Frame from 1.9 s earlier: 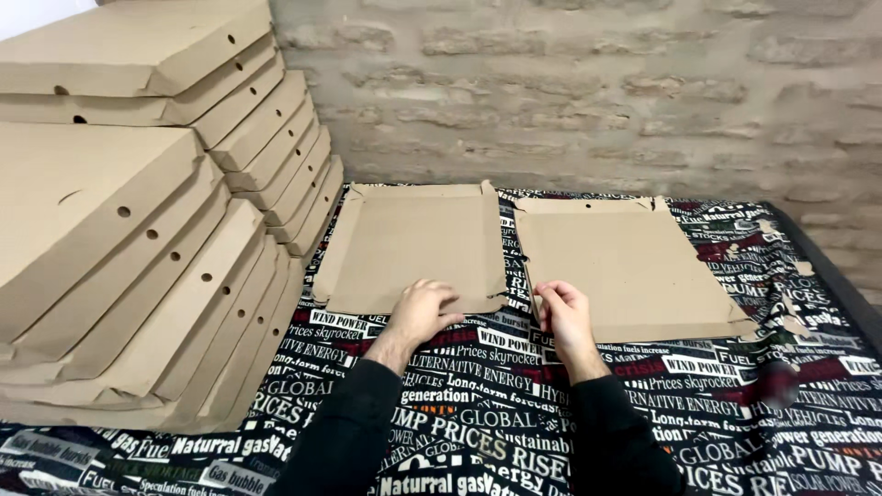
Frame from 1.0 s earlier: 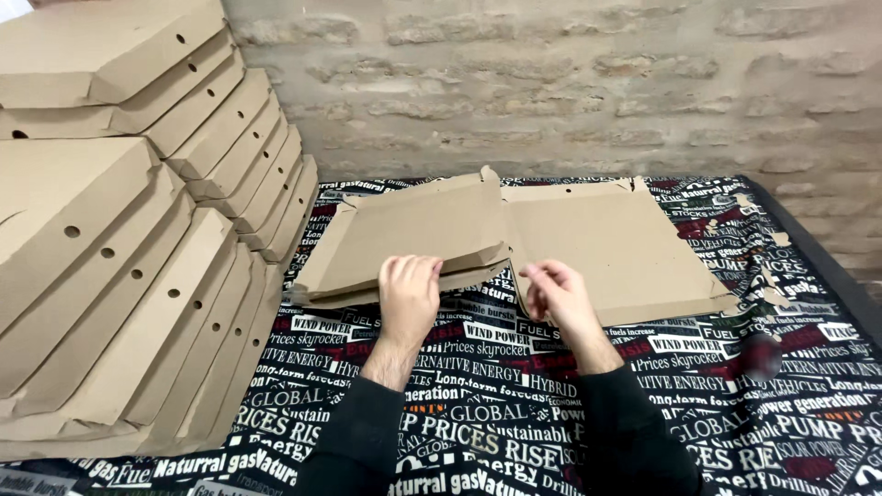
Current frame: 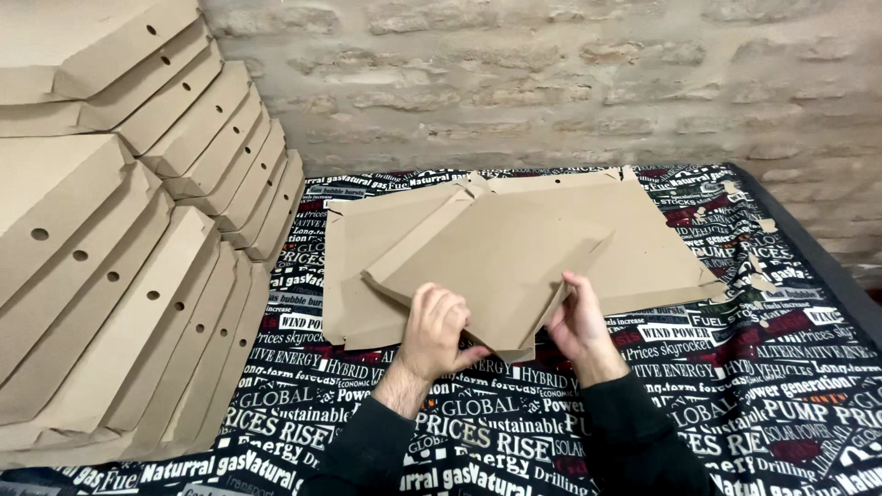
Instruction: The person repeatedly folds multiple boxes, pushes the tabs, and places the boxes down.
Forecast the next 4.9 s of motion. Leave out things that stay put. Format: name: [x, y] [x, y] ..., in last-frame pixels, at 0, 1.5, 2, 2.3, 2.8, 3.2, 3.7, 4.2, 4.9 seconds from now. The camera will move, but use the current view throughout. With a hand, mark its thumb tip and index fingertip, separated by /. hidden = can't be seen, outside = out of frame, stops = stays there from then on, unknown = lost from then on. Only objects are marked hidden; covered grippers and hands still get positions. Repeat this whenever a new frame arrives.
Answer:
cardboard pizza box base: [489, 269] [545, 232] [526, 246] [494, 276] [518, 234] [491, 248] [490, 290] [528, 247] [523, 240]
left hand: [490, 359]/[464, 325] [482, 319]/[480, 317] [448, 305]/[437, 298] [387, 303]/[381, 296] [442, 297]/[418, 283] [394, 292]/[391, 286] [363, 268]/[394, 273] [493, 350]/[489, 311] [481, 330]/[471, 322]
right hand: [569, 271]/[559, 277] [565, 273]/[571, 273] [628, 270]/[584, 257] [604, 261]/[579, 263] [555, 283]/[552, 280] [660, 267]/[595, 236] [598, 271]/[577, 282] [585, 274]/[580, 275] [565, 275]/[569, 276]

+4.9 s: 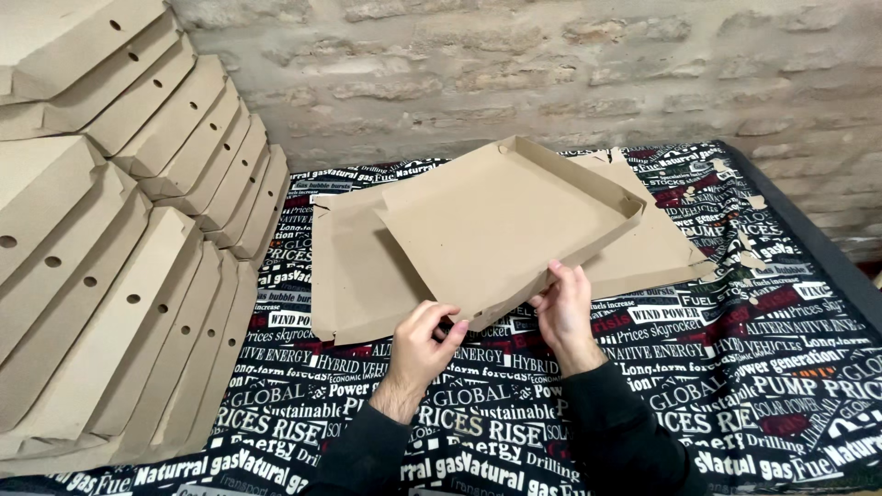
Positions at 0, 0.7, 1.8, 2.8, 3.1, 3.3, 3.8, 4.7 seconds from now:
cardboard pizza box base: [507, 227] [501, 218] [521, 221] [520, 236] [525, 227] [528, 222] [515, 226] [395, 272]
cardboard pizza box lid with hole: [650, 255] [650, 255] [650, 255] [650, 255] [650, 255] [650, 255] [650, 255] [582, 230]
left hand: [468, 320]/[458, 312] [414, 293]/[404, 280] [451, 311]/[429, 292] [478, 329]/[472, 323] [476, 326]/[466, 314] [476, 326]/[466, 320] [483, 337]/[464, 323] [464, 349]/[449, 339]
right hand: [553, 261]/[557, 262] [535, 272]/[540, 260] [568, 258]/[564, 258] [565, 258]/[550, 255] [553, 268]/[552, 261] [547, 268]/[547, 262] [565, 264]/[557, 257] [554, 310]/[552, 291]

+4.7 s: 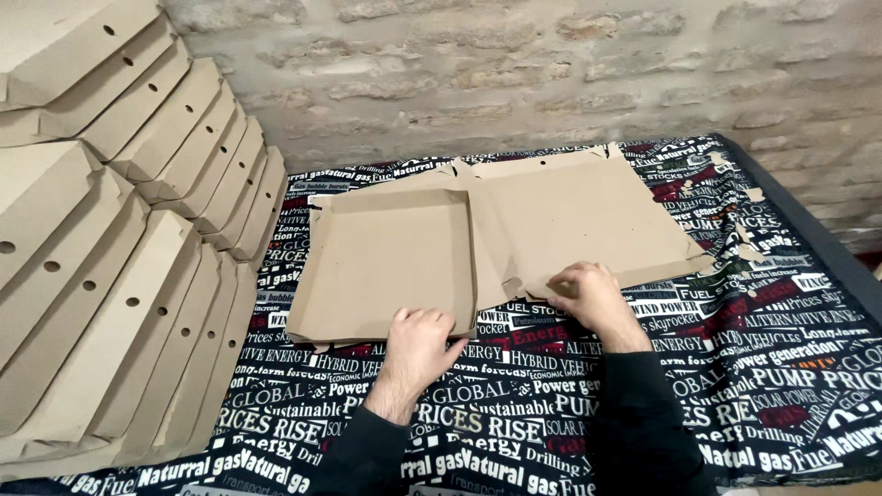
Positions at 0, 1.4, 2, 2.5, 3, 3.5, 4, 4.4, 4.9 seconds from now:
cardboard pizza box lid with hole: [579, 223] [618, 240] [623, 235] [624, 234] [630, 210] [546, 223] [518, 235] [551, 216] [552, 216]
left hand: [463, 344]/[448, 334] [522, 294]/[518, 277] [550, 274]/[548, 270] [555, 281]/[552, 260] [547, 273]/[538, 252] [426, 296]/[407, 282] [407, 290]/[394, 261] [510, 319]/[506, 305] [494, 309]/[490, 304]
right hand: [553, 304]/[551, 285] [596, 267]/[591, 262] [587, 266]/[587, 262] [585, 267]/[584, 263] [536, 297]/[540, 302] [616, 254]/[607, 258] [613, 242]/[589, 242] [590, 252]/[589, 246] [590, 254]/[593, 247]

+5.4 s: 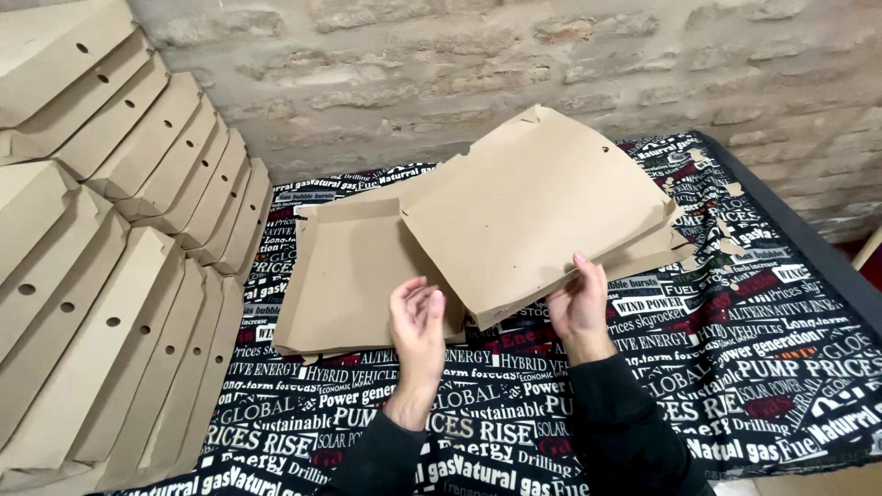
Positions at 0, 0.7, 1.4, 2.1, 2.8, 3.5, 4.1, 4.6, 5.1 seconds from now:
cardboard pizza box lid with hole: [535, 214] [491, 243] [508, 212] [511, 239] [520, 222] [506, 208] [501, 260] [524, 217] [512, 208]
left hand: [439, 297]/[423, 283] [371, 284]/[364, 271] [407, 293]/[395, 280] [487, 334]/[488, 331] [480, 326]/[481, 326] [437, 303]/[411, 283] [374, 289]/[380, 279] [499, 341]/[479, 318] [490, 329]/[480, 331]
right hand: [579, 264]/[581, 253] [665, 250]/[602, 214] [583, 241]/[579, 243] [562, 243]/[567, 243] [548, 252]/[564, 247] [554, 261]/[561, 243] [619, 246]/[610, 251] [583, 250]/[581, 249] [563, 258]/[563, 249]

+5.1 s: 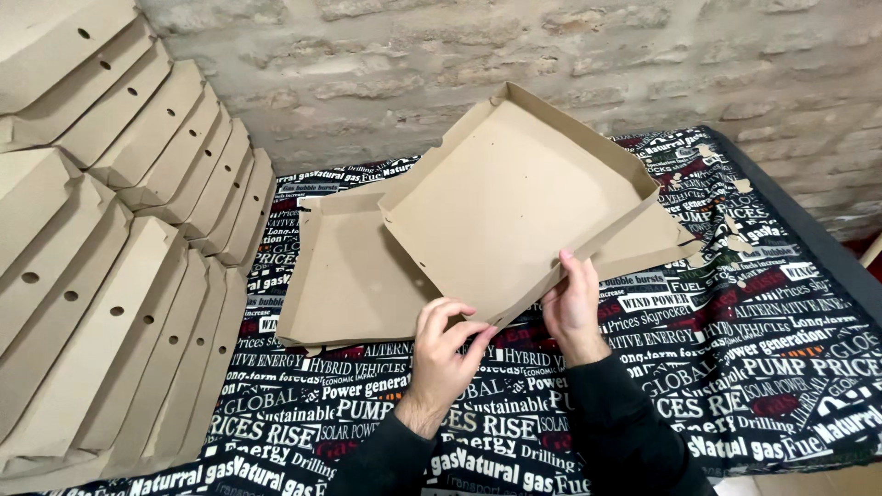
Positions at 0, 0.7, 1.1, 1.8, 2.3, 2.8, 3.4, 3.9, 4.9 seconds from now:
cardboard pizza box base: [351, 273] [351, 273] [346, 271] [307, 289] [300, 291] [271, 338] hidden hidden hidden
cardboard pizza box lid with hole: [517, 204] [606, 160] [533, 138] [356, 177] [347, 198] [361, 245] [382, 256] stops
left hand: [494, 326]/[484, 328] [328, 346]/[261, 307] [330, 350]/[294, 325] [334, 354]/[300, 325] [331, 353]/[300, 323] [323, 343]/[296, 326] [323, 353]/[308, 311] [323, 356]/[303, 310] [297, 336]/[292, 323]
right hand: [568, 255]/[568, 246] [636, 216]/[654, 203] [548, 174]/[566, 143] [384, 205]/[390, 187] [372, 219]/[375, 202] [373, 291]/[371, 268] [407, 316]/[405, 291] [498, 318]/[495, 307] [479, 289]/[484, 305]

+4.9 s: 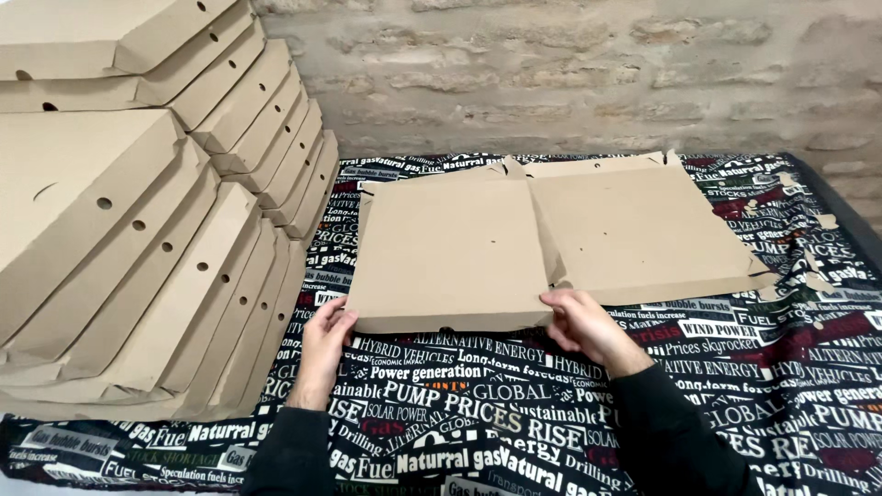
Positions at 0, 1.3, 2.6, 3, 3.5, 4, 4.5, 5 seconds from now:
cardboard pizza box lid with hole: [448, 251] [354, 212] outside [57, 132] stops
second cardboard pizza box base: [445, 243] [445, 243] [445, 243] [445, 243] [447, 242] [445, 239] [510, 255] [561, 236]
left hand: [355, 313]/[350, 299] [234, 323]/[219, 312] outside [423, 295]/[409, 284] [495, 315]/[485, 303] [479, 296]/[485, 290] [518, 350]/[489, 322] [514, 317]/[513, 308]
right hand: [540, 291]/[541, 307] [549, 295]/[530, 302] [512, 311]/[510, 316] [515, 312]/[518, 321] [567, 282]/[564, 289] [580, 266]/[564, 279] [575, 278]/[568, 287] [597, 270]/[590, 277]

